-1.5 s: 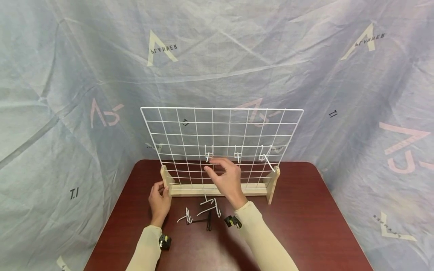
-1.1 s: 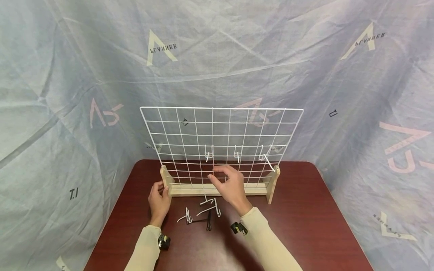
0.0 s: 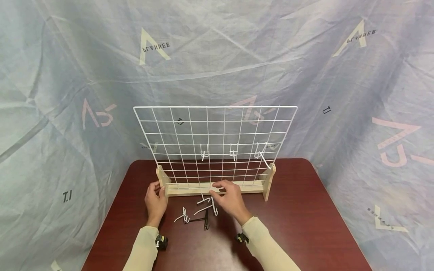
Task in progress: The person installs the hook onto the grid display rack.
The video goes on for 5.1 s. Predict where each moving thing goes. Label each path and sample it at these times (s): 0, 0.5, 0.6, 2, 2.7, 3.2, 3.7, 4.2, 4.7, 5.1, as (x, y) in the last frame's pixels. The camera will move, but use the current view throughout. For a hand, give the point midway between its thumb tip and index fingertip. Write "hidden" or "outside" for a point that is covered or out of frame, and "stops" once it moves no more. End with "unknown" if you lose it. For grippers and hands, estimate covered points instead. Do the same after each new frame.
white wire hook: (210, 207) (210, 207) (210, 207) (209, 207) (211, 206) (213, 206) (217, 205) (220, 206) (222, 207) (223, 208)
black wire hook: (203, 220) (203, 220) (203, 220) (203, 220) (203, 220) (203, 220) (203, 220) (205, 221) (207, 222) (213, 221)
right hand: (211, 190) (213, 193) (213, 194) (214, 210) (216, 212) (219, 211) (224, 210) (228, 208) (229, 206) (230, 205)

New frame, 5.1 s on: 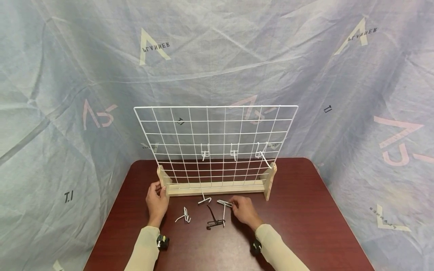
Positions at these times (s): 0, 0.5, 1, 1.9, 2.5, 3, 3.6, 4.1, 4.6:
white wire hook: (224, 208) (226, 208) (227, 208) (226, 206) (223, 202) (220, 199) (216, 196) (215, 192) (212, 188)
right hand: (231, 204) (232, 202) (232, 207) (227, 211) (226, 207) (222, 204) (219, 200) (218, 196) (216, 193)

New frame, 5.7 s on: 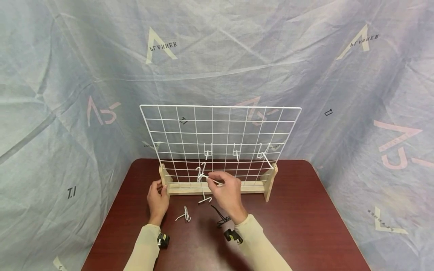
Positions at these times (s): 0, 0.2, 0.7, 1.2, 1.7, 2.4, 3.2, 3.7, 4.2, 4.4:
white wire hook: (203, 175) (201, 173) (194, 167) (187, 162) (179, 154) (177, 149) (177, 153) stops
right hand: (208, 178) (205, 175) (198, 168) (189, 165) (178, 158) (174, 153) (175, 161) (178, 165) (194, 177) (202, 184)

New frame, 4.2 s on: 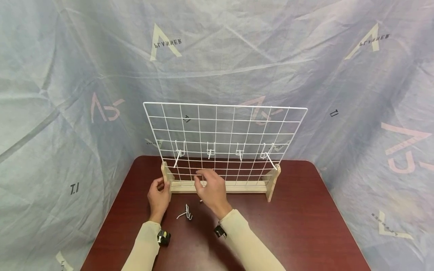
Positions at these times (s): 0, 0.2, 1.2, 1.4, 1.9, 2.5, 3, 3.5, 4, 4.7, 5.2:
black wire hook: hidden hidden (221, 216) (222, 216) (225, 217) (227, 217) (227, 220) stops
right hand: (196, 176) (204, 183) (221, 210) (223, 212) (227, 216) (228, 221) (229, 221) (235, 217) (232, 219) (234, 222) (234, 223)

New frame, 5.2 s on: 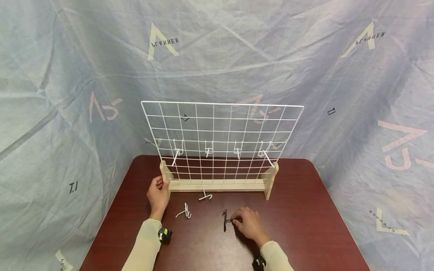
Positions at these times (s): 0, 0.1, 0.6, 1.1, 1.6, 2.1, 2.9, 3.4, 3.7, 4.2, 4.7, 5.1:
black wire hook: (228, 221) (227, 221) (228, 218) (228, 216) (230, 210) (234, 201) (235, 190) (242, 184) (243, 180) (246, 175) (251, 170) (251, 167)
right hand: (233, 221) (233, 220) (232, 218) (234, 214) (234, 209) (239, 201) (241, 191) (247, 183) (250, 180) (253, 175) (256, 171) (256, 168)

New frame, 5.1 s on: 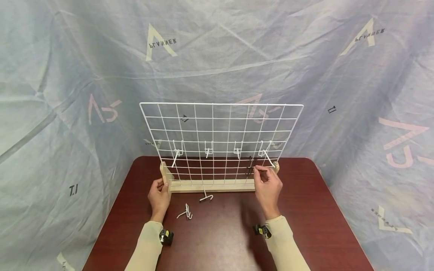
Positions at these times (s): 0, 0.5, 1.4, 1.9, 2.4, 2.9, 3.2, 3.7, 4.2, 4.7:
right hand: (256, 168) (255, 165) (253, 173) (252, 176) (254, 177) (256, 182) (255, 185) (249, 189) (238, 191) (224, 194)

